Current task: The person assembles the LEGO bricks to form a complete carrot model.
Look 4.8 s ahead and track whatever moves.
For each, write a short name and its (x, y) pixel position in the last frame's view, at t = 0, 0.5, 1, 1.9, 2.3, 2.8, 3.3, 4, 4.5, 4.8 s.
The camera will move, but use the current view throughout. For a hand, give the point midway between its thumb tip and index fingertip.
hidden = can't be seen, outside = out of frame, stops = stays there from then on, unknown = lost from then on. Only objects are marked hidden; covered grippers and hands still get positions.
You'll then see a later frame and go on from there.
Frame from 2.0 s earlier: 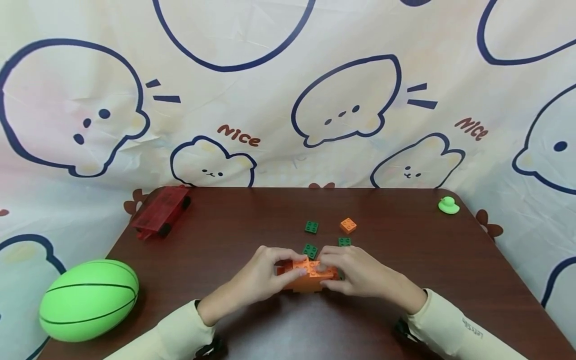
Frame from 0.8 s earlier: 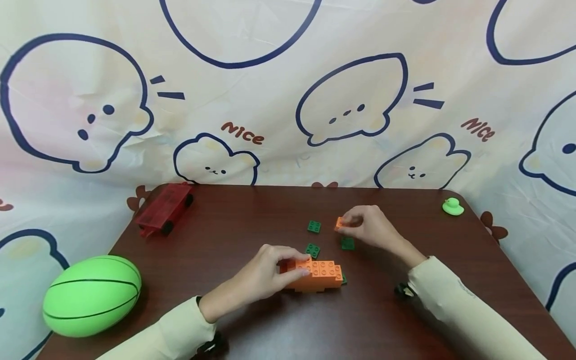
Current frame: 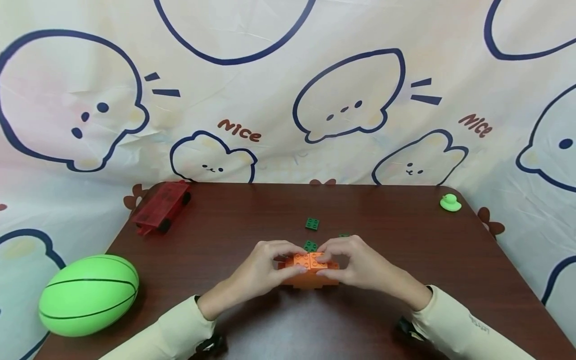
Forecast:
green square LEGO brick: hidden hidden hidden hidden hidden hidden (284, 250) (281, 243) (273, 249) (265, 252)
right hand: (313, 272) (313, 272) (318, 275) (316, 275) (317, 274) (318, 274) (318, 275) (316, 274) (317, 267) (338, 243)

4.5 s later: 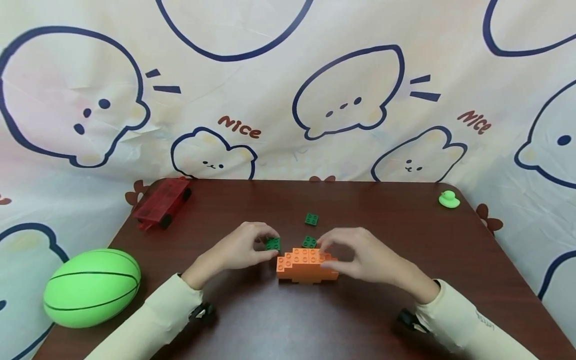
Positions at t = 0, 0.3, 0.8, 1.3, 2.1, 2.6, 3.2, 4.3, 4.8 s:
green square LEGO brick: (344, 234) (345, 235) (343, 237) (327, 246) (325, 253) stops
green square LEGO brick: (273, 244) (264, 247) (262, 254) hidden hidden hidden (264, 257) (292, 254) (292, 255)
left hand: (273, 249) (264, 251) (265, 251) (301, 258) (303, 258) (293, 242) (266, 258) (296, 256) (295, 258)
right hand: (316, 261) (337, 239) (334, 240) (321, 256) (322, 263) (315, 265) (317, 265) (316, 264) (324, 252)

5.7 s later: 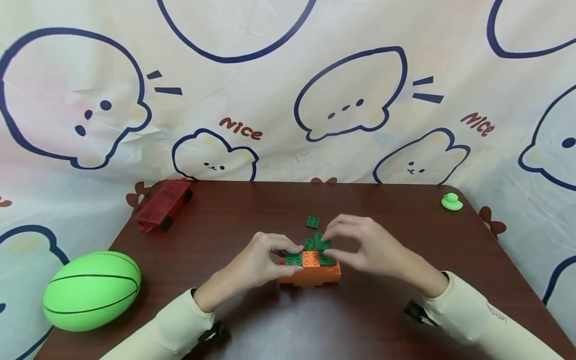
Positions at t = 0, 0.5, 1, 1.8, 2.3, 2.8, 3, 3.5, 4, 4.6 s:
green square LEGO brick: (321, 242) (310, 257) stops
green square LEGO brick: (313, 222) (313, 222) (313, 222) (313, 222) (313, 222) (313, 221) (321, 219) (337, 250) stops
left hand: (297, 262) (297, 260) (298, 261) (298, 260) (298, 260) (299, 260) (309, 259) (312, 263) stops
right hand: (319, 250) (308, 268) (309, 269) (308, 270) (312, 233) (304, 222) (312, 222) (331, 258) (331, 266) (330, 264)

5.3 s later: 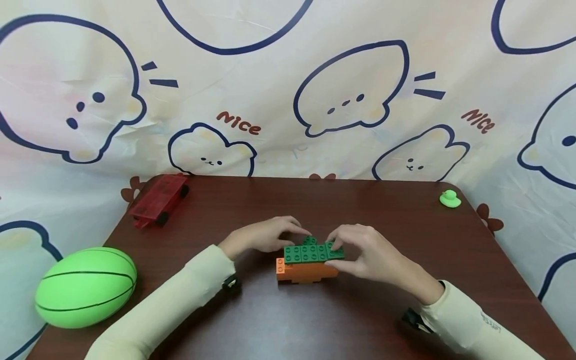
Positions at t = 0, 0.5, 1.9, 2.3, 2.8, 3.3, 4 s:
orange LEGO carrot body: (307, 271) (307, 272) (306, 273) (306, 273) (309, 274) (310, 270) (312, 237)
green square LEGO brick: (325, 252) (324, 253) hidden hidden (325, 255) (326, 251) (326, 211)
green square LEGO brick: (292, 254) (292, 254) (293, 255) (293, 256) (296, 256) (297, 253) (297, 210)
green square LEGO brick: (309, 253) (309, 253) (306, 256) (307, 257) (311, 256) (312, 252) (311, 210)
green square LEGO brick: (336, 251) (335, 251) hidden hidden (338, 254) (338, 248) (333, 207)
green square LEGO brick: (310, 241) (287, 239) (283, 252) (284, 254) (286, 253) (287, 252) (289, 206)
left hand: (298, 240) (286, 248) (285, 258) (286, 259) (284, 247) (289, 270) (289, 233)
right hand: (326, 260) (320, 260) (298, 262) (298, 263) (312, 252) (320, 266) (321, 237)

